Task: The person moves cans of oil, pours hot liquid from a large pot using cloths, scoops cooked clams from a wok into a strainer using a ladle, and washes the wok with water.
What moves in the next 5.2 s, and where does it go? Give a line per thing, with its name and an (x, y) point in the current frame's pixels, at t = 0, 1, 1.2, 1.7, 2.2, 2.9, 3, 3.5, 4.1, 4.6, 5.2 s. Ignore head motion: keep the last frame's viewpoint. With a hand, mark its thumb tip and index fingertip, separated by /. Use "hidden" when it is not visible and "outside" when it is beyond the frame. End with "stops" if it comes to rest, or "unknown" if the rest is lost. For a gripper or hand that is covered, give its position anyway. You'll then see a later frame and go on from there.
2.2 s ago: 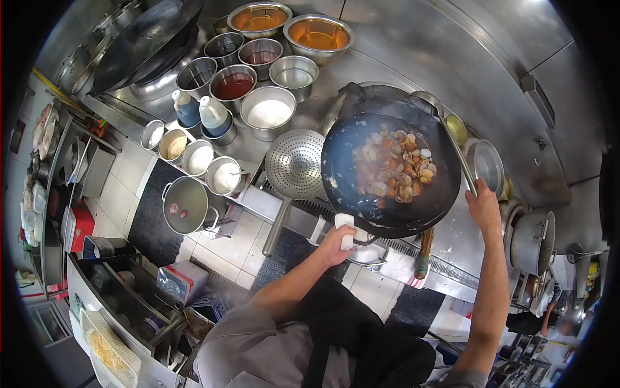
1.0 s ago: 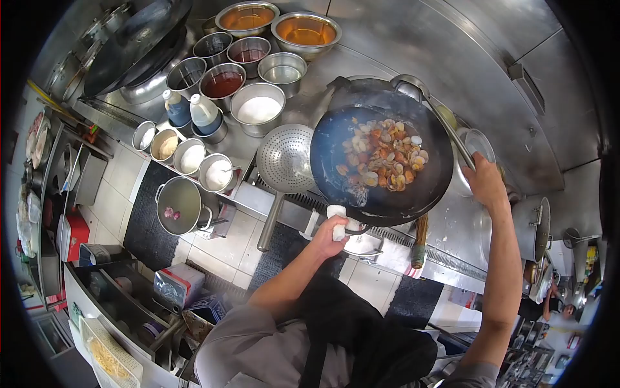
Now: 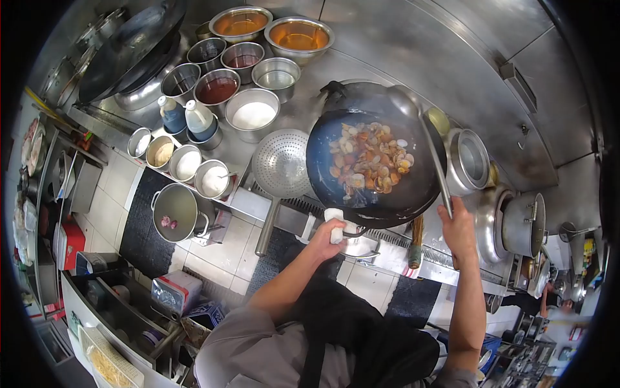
black wok: (376, 162) (375, 160) (374, 160) (375, 159) (373, 157) (372, 153) (373, 154) (370, 151) (367, 157) stops
long steel ladle with wooden grip: (430, 145) (385, 173) (403, 154) (426, 109) (425, 108) (426, 101) (427, 100) (421, 86) (424, 103) (384, 166) (357, 177)
folded white cloth: (335, 223) (334, 222) (333, 222) (332, 223) (330, 222) (328, 222) (329, 223) (321, 223) (323, 223) (327, 223) (328, 222)
batch of cooked clams: (371, 158) (353, 160) (353, 159) (351, 159) (352, 158) (344, 159) (345, 158) (339, 157) (322, 159) (324, 158) (307, 159)
left hand: (342, 224)/(344, 221) (340, 222)/(344, 219) (339, 223)/(343, 219) (339, 224)/(341, 222) (336, 221)/(340, 220) (334, 222)/(340, 218) (334, 222)/(340, 218) (328, 222)/(331, 218) (329, 226)/(334, 223) (333, 226)/(339, 223) (335, 224)/(341, 220)
right hand: (443, 206)/(450, 201) (405, 235)/(411, 231) (421, 223)/(429, 211) (449, 156)/(458, 151) (459, 155)/(463, 145) (465, 145)/(469, 135) (466, 144)/(470, 133) (468, 127)/(473, 116) (463, 147)/(466, 131) (396, 203)/(400, 211) (374, 220)/(377, 222)

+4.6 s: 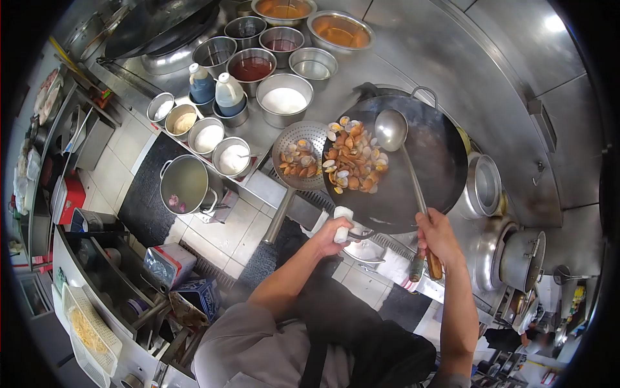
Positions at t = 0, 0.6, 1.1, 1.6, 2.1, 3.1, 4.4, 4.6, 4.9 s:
long steel ladle with wooden grip: (413, 177) (386, 182) (379, 179) (369, 176) (416, 201) (373, 195) (379, 169) (422, 151) (455, 122)
batch of cooked clams: (352, 156) (342, 155) (335, 155) (325, 159) (327, 162) (319, 159) (310, 160) stops
right hand: (419, 215)/(420, 223) (396, 228)/(397, 230) (395, 232)/(392, 229) (393, 237)/(396, 222) (419, 243)/(418, 249) (388, 249)/(385, 247) (402, 236)/(411, 213) (436, 220)/(448, 196) (477, 169)/(481, 148)

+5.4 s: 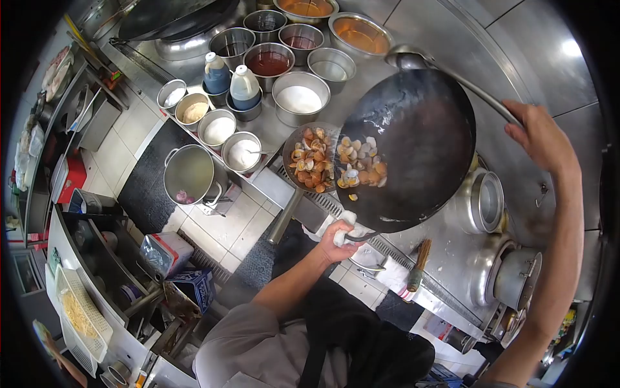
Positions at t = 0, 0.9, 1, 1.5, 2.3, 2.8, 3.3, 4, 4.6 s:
black wok: (405, 152) (419, 165) (419, 168) (421, 175) (413, 172) (412, 172) (412, 168) (410, 169) (410, 160)
long steel ladle with wooden grip: (467, 85) (491, 142) (490, 147) (433, 199) (383, 185) (406, 218) (399, 187) (402, 216) (474, 194)
folded white cloth: (344, 226) (363, 226) (365, 228) (373, 229) (369, 226) (372, 222) (373, 220) (376, 221) (388, 214)
left hand: (347, 227)/(356, 223) (368, 232)/(371, 229) (369, 234)/(373, 229) (379, 233)/(383, 229) (376, 229)/(379, 227) (380, 226)/(380, 223) (381, 223)/(382, 221) (385, 223)/(386, 220) (393, 214)/(393, 212)
right hand: (513, 128)/(508, 106) (504, 205)/(512, 184) (501, 206)/(509, 187) (436, 249)/(433, 238) (407, 256)/(415, 234) (420, 264)/(412, 261) (414, 261)/(423, 239) (428, 264)/(416, 258) (457, 263)/(468, 252)

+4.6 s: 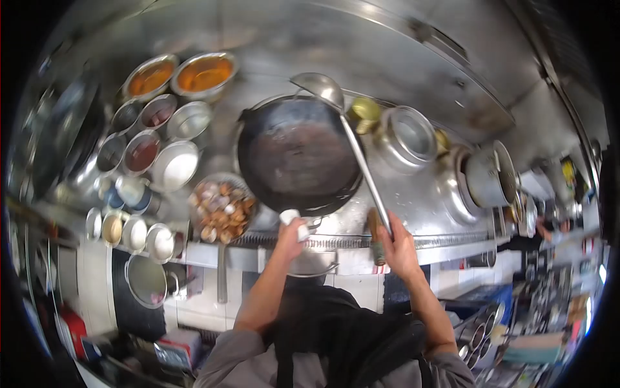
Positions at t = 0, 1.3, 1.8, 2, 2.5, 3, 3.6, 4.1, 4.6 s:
long steel ladle with wooden grip: (357, 153) (510, 164) (493, 165) (491, 164) (458, 162) (438, 168) (428, 153) (434, 160) hidden
folded white cloth: (294, 223) (247, 271) (254, 257) (252, 258) (247, 263) (244, 262) stops
steel swivel faucet: hidden (498, 111) (487, 106) (484, 105) (479, 107) (479, 107) (479, 107) hidden hidden
left hand: (302, 218)/(303, 216) (262, 261)/(240, 251) (265, 269)/(253, 254) (264, 268)/(249, 252) (261, 263)/(233, 256) (383, 202)/(372, 184) (443, 142)/(434, 146) (427, 160)/(424, 156) (318, 222)/(318, 207)
right hand: (382, 230)/(389, 211) (501, 180)/(503, 180) (486, 180)/(488, 180) (485, 181)/(487, 180) (448, 187)/(452, 185) (433, 177)/(433, 182) (412, 176)/(412, 172) (433, 174)/(430, 174) (423, 162)/(424, 159)

